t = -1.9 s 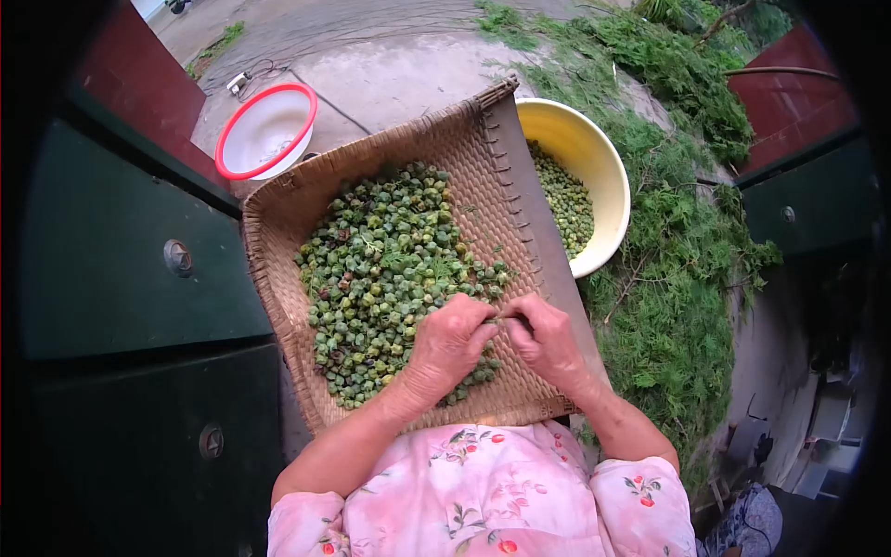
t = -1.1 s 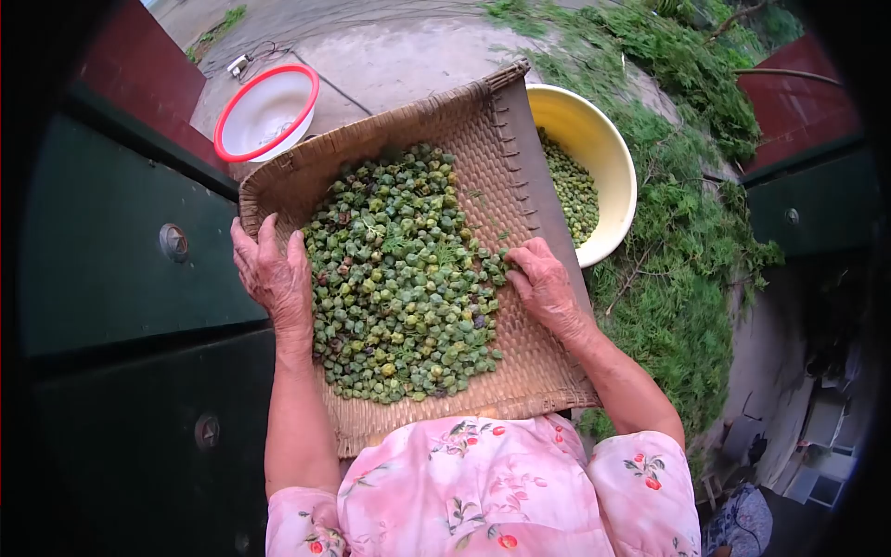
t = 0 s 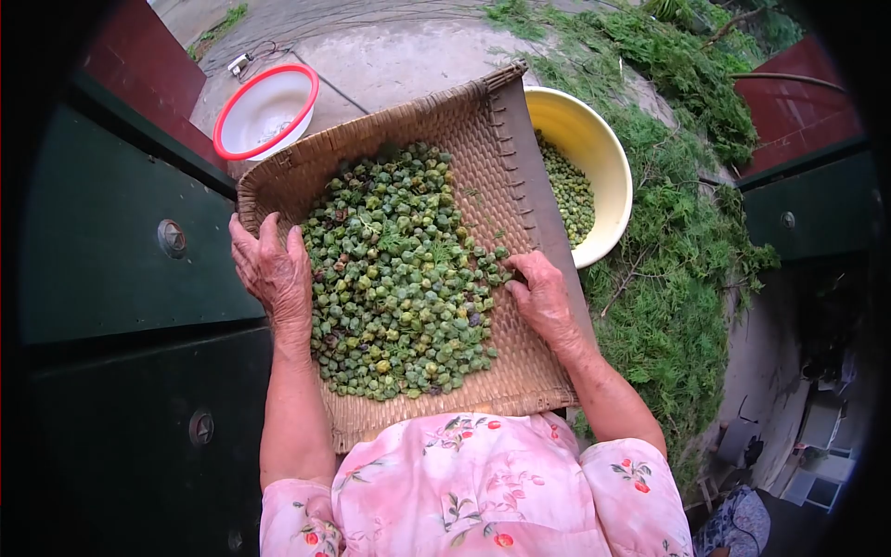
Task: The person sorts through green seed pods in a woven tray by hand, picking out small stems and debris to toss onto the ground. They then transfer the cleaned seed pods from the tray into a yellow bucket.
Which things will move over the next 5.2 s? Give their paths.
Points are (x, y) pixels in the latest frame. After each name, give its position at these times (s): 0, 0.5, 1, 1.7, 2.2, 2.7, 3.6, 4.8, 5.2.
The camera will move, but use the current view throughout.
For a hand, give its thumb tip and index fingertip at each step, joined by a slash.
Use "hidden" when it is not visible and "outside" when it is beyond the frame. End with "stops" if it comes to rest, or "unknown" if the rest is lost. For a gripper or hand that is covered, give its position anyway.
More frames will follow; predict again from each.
right hand: (510, 285)/(512, 263) (516, 282)/(517, 277) (517, 278)/(522, 274) (589, 258)/(585, 248) (500, 271)/(497, 255) (528, 281)/(526, 263) (531, 254)/(533, 244) (523, 273)/(523, 265) (536, 275)/(532, 260)

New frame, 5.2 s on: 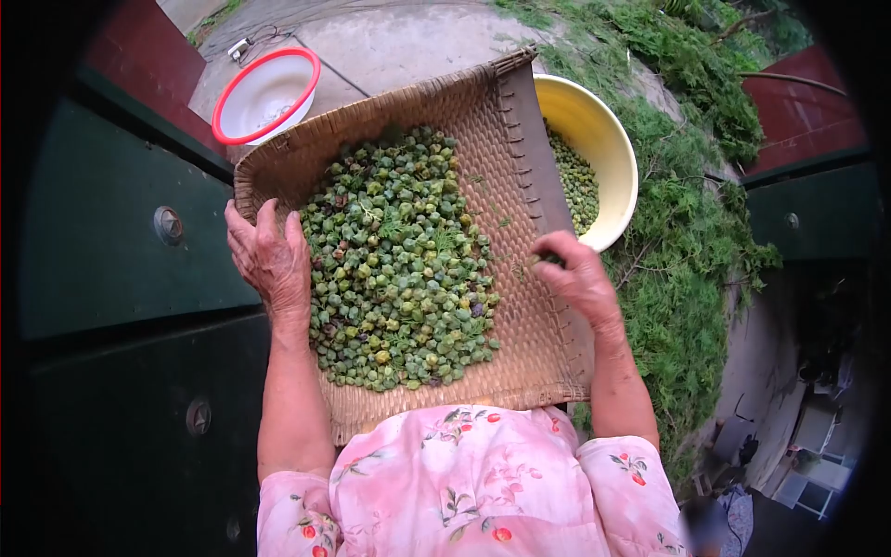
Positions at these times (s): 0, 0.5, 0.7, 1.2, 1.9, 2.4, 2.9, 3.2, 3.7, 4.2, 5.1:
handful of green seed pods: (550, 259) (526, 269) (526, 266) (529, 257) (539, 248) hidden hidden hidden hidden hidden hidden
right hand: (538, 268)/(534, 252) (518, 272)/(515, 252) (494, 288)/(491, 273) (533, 253)/(528, 244) (538, 246)/(535, 235) (504, 296)/(501, 278) (512, 247)/(510, 238) (480, 247)/(485, 231) (489, 232)/(480, 223) (489, 218)/(488, 212) (459, 198)/(476, 197)

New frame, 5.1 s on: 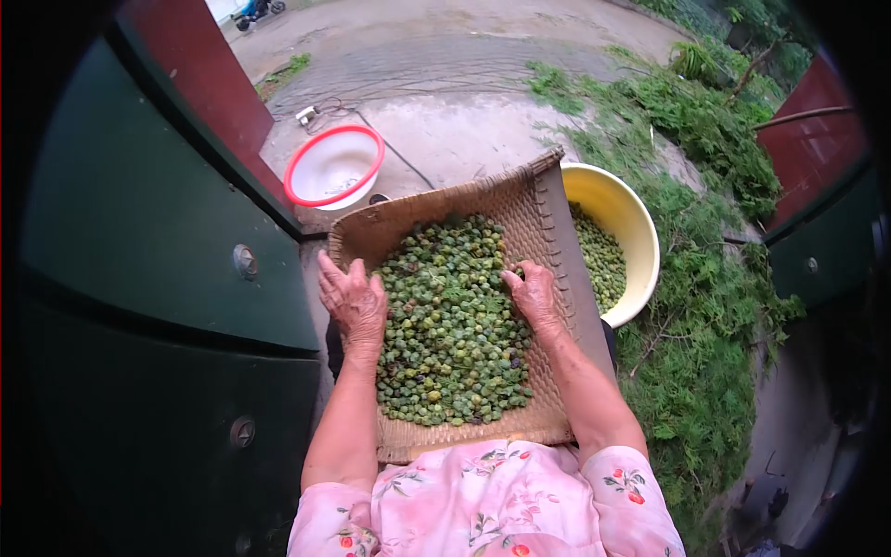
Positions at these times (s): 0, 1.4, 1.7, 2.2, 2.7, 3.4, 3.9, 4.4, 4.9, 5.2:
left hand: (371, 278)/(357, 265) (354, 318)/(322, 279) (350, 311)/(320, 272) (358, 297)/(357, 270) (432, 255)/(411, 232) stops
right hand: (504, 272)/(517, 273) (590, 275)/(579, 280) (649, 232)/(632, 238) (554, 300)/(551, 295) (505, 303)/(512, 294) (517, 306)/(517, 292) (516, 300)/(516, 285) (520, 298)/(524, 286) (570, 282)/(573, 259) (533, 305)/(531, 290)

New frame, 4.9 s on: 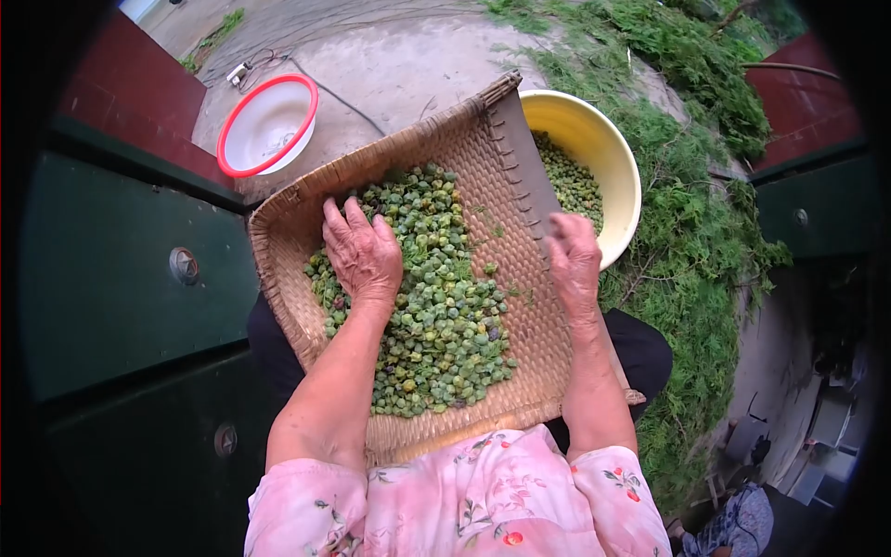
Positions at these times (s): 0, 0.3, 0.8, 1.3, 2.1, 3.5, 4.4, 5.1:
right hand: (550, 242)/(554, 214) (507, 270)/(503, 252) (499, 281)/(494, 265) (488, 277)/(488, 260) (500, 281)/(496, 271) (517, 267)/(516, 253) (506, 313)/(498, 287) (494, 290)/(494, 267)

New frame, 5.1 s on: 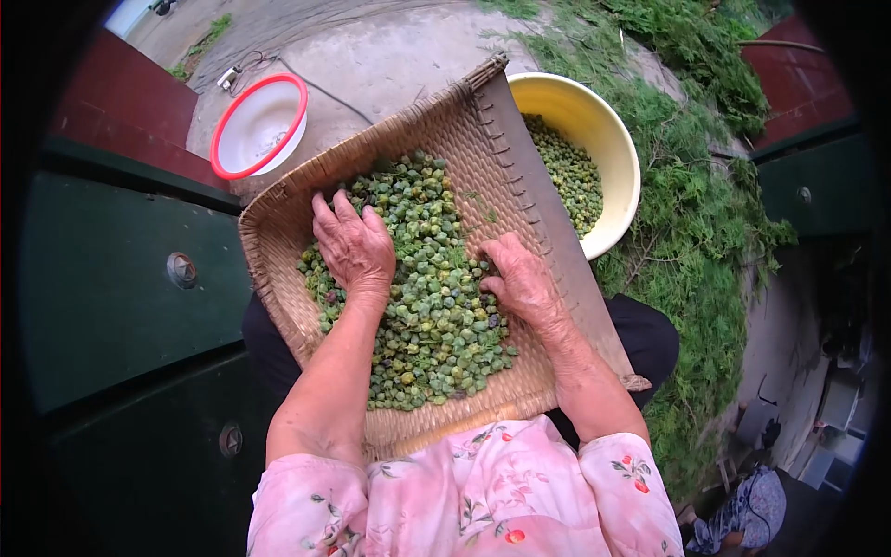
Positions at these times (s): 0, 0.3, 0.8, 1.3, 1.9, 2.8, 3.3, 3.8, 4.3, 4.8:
right hand: (490, 276)/(489, 253) (494, 260)/(497, 239) (485, 272)/(478, 252) (491, 257)/(494, 245) (473, 303)/(461, 289) (522, 274)/(522, 259) (522, 279)/(524, 261) (502, 217)/(506, 199) (524, 183)/(518, 182) (426, 188)/(418, 161)

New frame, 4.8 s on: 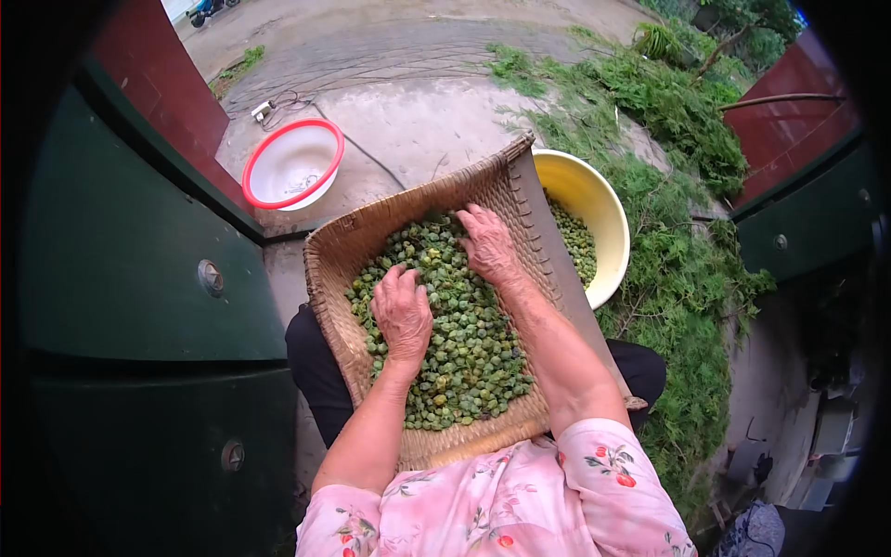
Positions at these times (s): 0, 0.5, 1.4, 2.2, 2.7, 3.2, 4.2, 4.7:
right hand: (465, 239)/(462, 216) (530, 288)/(529, 270) (501, 256)/(511, 241) (479, 247)/(466, 226) (480, 246)/(469, 230) (478, 249)/(470, 232) (538, 218)/(535, 209) (520, 236)/(518, 228)

